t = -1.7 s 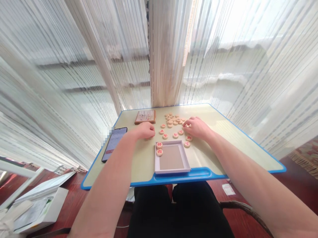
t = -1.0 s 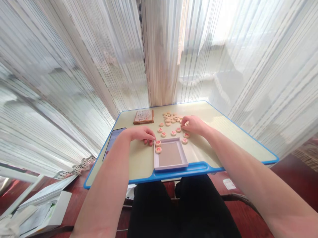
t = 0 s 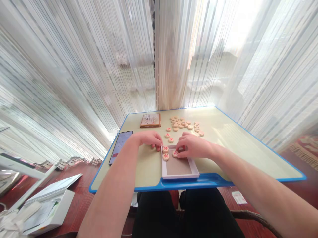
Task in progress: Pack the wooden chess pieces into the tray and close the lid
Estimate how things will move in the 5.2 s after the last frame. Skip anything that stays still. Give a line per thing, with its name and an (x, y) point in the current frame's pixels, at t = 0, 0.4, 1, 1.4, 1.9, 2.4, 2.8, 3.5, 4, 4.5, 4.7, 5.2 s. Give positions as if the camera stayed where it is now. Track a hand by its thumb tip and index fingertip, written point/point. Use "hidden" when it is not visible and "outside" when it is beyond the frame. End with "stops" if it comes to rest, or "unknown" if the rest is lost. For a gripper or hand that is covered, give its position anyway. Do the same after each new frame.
round wooden chess piece with red character: (175, 153) (174, 156) (169, 155) (167, 155) stops
left hand: (162, 146)/(162, 148) (161, 146)/(162, 148) (160, 146)/(162, 149) (161, 146)/(161, 149) (161, 146)/(162, 148) (161, 145)/(161, 148) (160, 145)/(161, 148) (160, 145)/(161, 148) (162, 145)/(162, 147) (165, 142)/(165, 142) stops
right hand: (176, 155)/(178, 153) (178, 155)/(174, 155) (172, 157)/(173, 155) (170, 158)/(170, 154) (167, 157)/(169, 156) (168, 156)/(169, 155) (168, 156)/(169, 157) (174, 149)/(172, 148) (187, 130)/(185, 132) (180, 138)/(181, 137) (180, 137)/(181, 137) (179, 145)/(180, 142)

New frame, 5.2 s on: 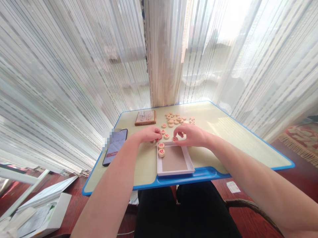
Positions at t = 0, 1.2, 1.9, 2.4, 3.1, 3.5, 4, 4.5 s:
round wooden chess piece with red character: (175, 139) (167, 157) (165, 159) (164, 159) (163, 161) (161, 160) stops
right hand: (175, 142)/(175, 139) (172, 157)/(169, 156) (169, 160)/(170, 155) (170, 158)/(173, 155) (168, 158)/(173, 156) (164, 163)/(171, 155) (165, 157)/(169, 153) (164, 163)/(170, 158)

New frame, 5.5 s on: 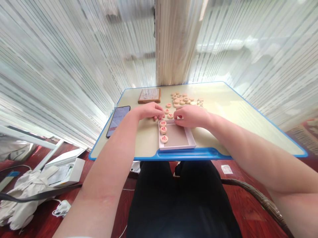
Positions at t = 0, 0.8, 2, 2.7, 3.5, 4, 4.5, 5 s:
shallow pale pink square tray: (176, 135) (174, 127) (175, 126) (175, 126) (173, 123) stops
round wooden chess piece with red character: (164, 139) (164, 139) (162, 128) (163, 123) stops
left hand: (162, 117)/(164, 119) (161, 115)/(164, 115) (162, 113)/(164, 115) (162, 113)/(164, 114) (162, 106)/(162, 108) stops
right hand: (177, 120)/(177, 122) (174, 115)/(175, 115) (164, 129)/(166, 131) (168, 115)/(167, 117) (180, 108)/(177, 110) (182, 103)/(177, 104) (182, 103)/(175, 105) (180, 106)/(180, 106)

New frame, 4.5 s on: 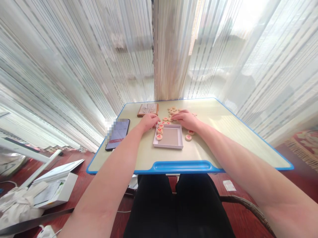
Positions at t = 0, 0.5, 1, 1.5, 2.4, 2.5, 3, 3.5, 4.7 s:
right hand: (177, 117)/(171, 119) (175, 120)/(176, 120) (181, 121)/(178, 121) (182, 114)/(178, 116) (175, 121)/(175, 121) (177, 121)/(175, 121) (191, 116)/(186, 117) (190, 120)/(190, 117) (195, 125)/(191, 123)

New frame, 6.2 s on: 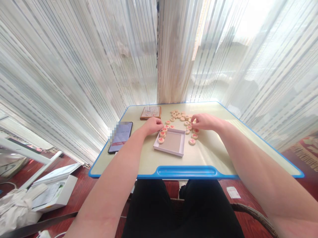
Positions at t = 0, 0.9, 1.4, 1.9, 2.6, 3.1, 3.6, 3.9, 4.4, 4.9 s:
shallow pale pink square tray: (170, 141) (170, 135) (170, 135) (171, 136) stops
round wooden chess piece with red character: (193, 125) (189, 123) (177, 127) (173, 133) (173, 136) (166, 137) stops
right hand: (194, 126)/(192, 124) (191, 124)/(189, 123) (178, 129)/(174, 129) (176, 133)/(172, 132) (174, 136)/(171, 132) (168, 137)/(166, 134) (165, 137)/(166, 137) (180, 121)/(181, 125) (188, 125)/(201, 130) (190, 129)/(199, 132)

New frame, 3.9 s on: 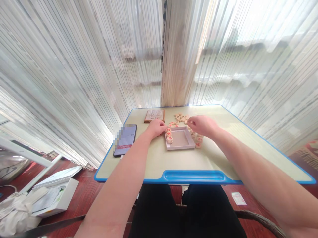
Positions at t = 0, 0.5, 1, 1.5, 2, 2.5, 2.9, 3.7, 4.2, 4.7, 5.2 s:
round wooden chess piece with red character: hidden hidden (198, 132) (196, 130) (177, 141) (177, 141) (175, 143) (172, 145) (171, 145) (169, 146) (168, 145)
right hand: (186, 124)/(186, 128) (193, 128)/(206, 133) (195, 132)/(204, 135) (195, 129)/(204, 132) (177, 143)/(181, 141) (181, 140)/(175, 140) (177, 144)/(176, 143) (177, 146)/(177, 146) (176, 144)/(175, 147) (173, 145)/(177, 145) (172, 145)/(178, 144)

